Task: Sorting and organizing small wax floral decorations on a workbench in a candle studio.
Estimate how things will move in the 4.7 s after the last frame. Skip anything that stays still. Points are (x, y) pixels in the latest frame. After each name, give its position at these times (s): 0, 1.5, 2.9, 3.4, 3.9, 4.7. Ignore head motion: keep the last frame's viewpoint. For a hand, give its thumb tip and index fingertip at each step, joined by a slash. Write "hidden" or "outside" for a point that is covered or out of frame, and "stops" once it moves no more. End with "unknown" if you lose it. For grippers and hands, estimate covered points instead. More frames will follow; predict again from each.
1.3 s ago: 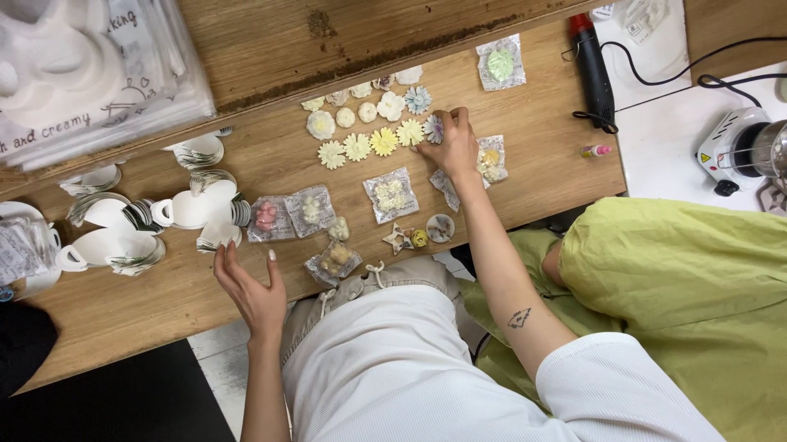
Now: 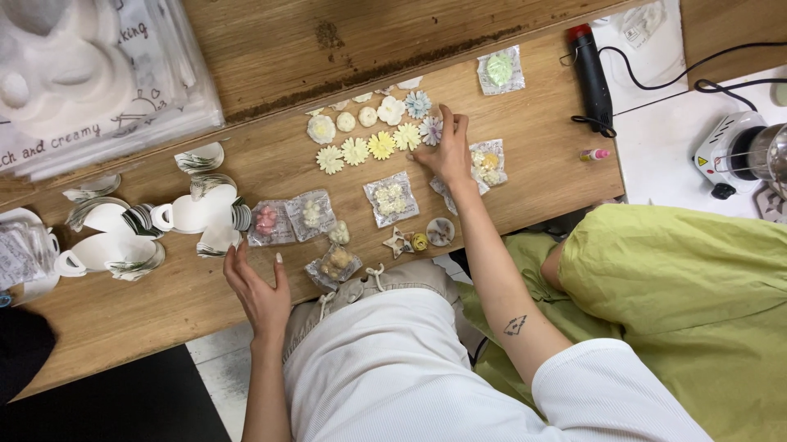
right hand: (412, 157)/(439, 105) (472, 124)/(482, 108) (405, 221)/(411, 204) (404, 192)/(413, 174) (378, 141)/(388, 114) (344, 145)/(354, 123)

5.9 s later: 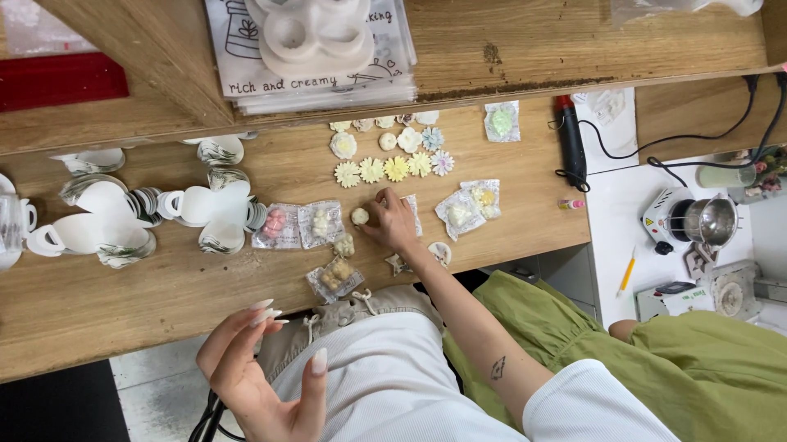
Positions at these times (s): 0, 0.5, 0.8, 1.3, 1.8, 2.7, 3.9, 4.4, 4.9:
round cream wax bud: (387, 141) (387, 141) (386, 141) (368, 144) stops
white wax blossom: (409, 140) (409, 140) (409, 140) (409, 140) (406, 138) (401, 136) (392, 138) stops
left hand: (315, 348)/(249, 320) (317, 349)/(261, 327) (307, 350)/(254, 326) (327, 343)/(272, 321) (330, 342)/(282, 318) (335, 339)/(290, 315) (356, 332)/(318, 310) (353, 331)/(315, 309) (370, 323)/(336, 298)
right hand: (364, 227)/(365, 207) (390, 142)/(400, 125) (385, 150)/(389, 131) (365, 155)/(373, 136) (365, 152)/(373, 134) (394, 150)/(414, 129) (438, 136)/(439, 132) (441, 138)/(442, 131) (448, 166)/(454, 141)

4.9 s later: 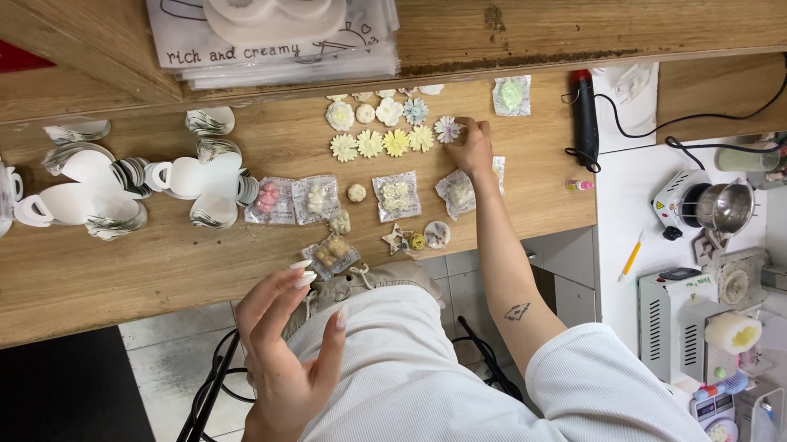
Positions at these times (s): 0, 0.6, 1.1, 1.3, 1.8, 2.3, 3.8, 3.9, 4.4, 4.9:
lilac wax daisy: (448, 129) (442, 108) stops
right hand: (450, 145)/(458, 118) (444, 129)/(454, 99) (438, 128)/(453, 102) (438, 127)/(452, 101) (439, 128)/(451, 100) (414, 119)/(427, 91) (392, 130)/(407, 100) (393, 134)/(405, 100) (394, 133)/(406, 104) (392, 133)/(408, 107)

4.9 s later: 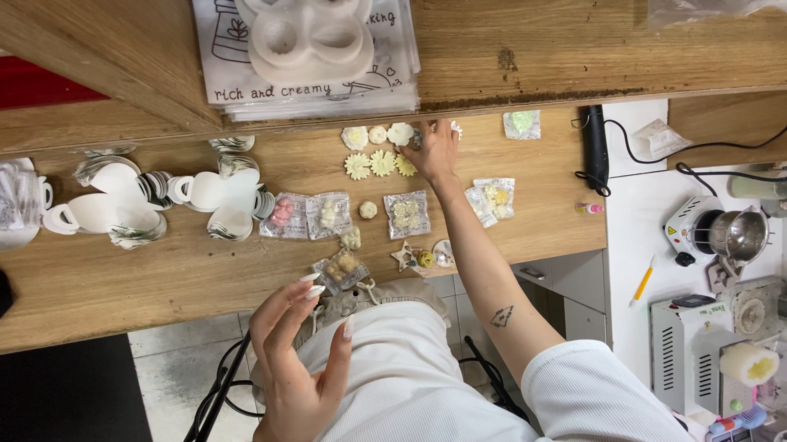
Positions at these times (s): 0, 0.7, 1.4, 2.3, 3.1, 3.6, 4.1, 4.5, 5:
left hand: (348, 328)/(308, 295) (349, 327)/(310, 295) (361, 325)/(325, 292) (358, 325)/(326, 293) (354, 332)/(319, 302) (354, 334)/(321, 303) (356, 332)/(322, 301) (359, 330)/(326, 298) (362, 333)/(331, 300)
right hand: (402, 150)/(418, 124) (401, 149)/(415, 123) (452, 152)/(468, 123) (444, 174)/(456, 153) (418, 178)/(437, 149) (414, 180)/(420, 149) (413, 178)/(419, 149) (410, 179)/(426, 144) (428, 178)/(452, 150)

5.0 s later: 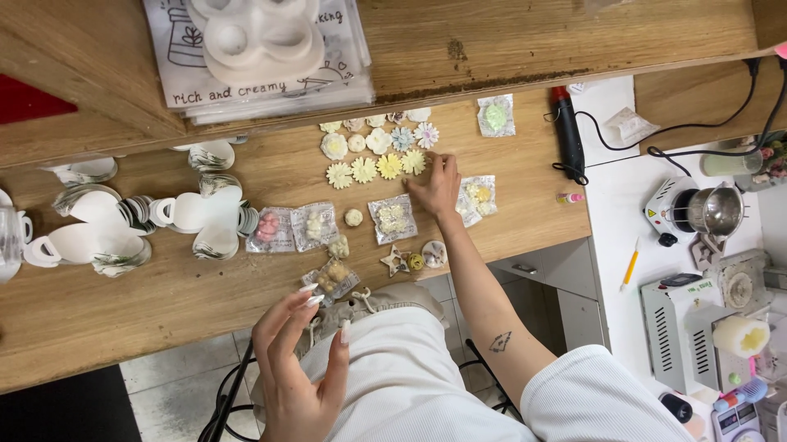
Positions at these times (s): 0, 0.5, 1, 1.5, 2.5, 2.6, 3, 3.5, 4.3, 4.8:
pale yellow wax daisy: (413, 162) (412, 162) (430, 163) (429, 160) stops
bright yellow wax daisy: (389, 166) (389, 166) (389, 166) (389, 166) (388, 163) (390, 163) (404, 165) (403, 164) (404, 163) (410, 159)
left hand: (344, 335)/(309, 304) (361, 333)/(333, 300) (378, 331)/(353, 297) stops
right hand: (407, 181)/(428, 152) (410, 177)/(432, 161) (423, 177)/(448, 167) (423, 173)/(447, 164) (387, 183)/(411, 155) (384, 180)/(408, 156) (399, 180)/(422, 162) (400, 178)/(422, 156) (402, 178)/(421, 157) (364, 187)/(379, 155)

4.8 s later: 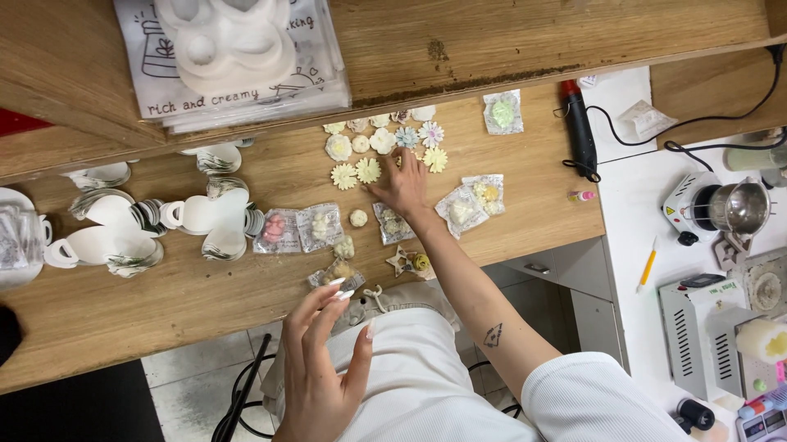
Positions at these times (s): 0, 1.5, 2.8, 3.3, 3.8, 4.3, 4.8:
left hand: (369, 333)/(340, 298) (367, 335)/(339, 300) (333, 336)/(305, 303) (331, 335)/(301, 302) (336, 333)/(312, 299) stops
right hand: (367, 189)/(382, 156) (382, 187)/(393, 161) (342, 191)/(353, 157) (356, 191)/(359, 160) (359, 187)/(362, 156) (360, 188)/(362, 156) (360, 227)/(354, 202)

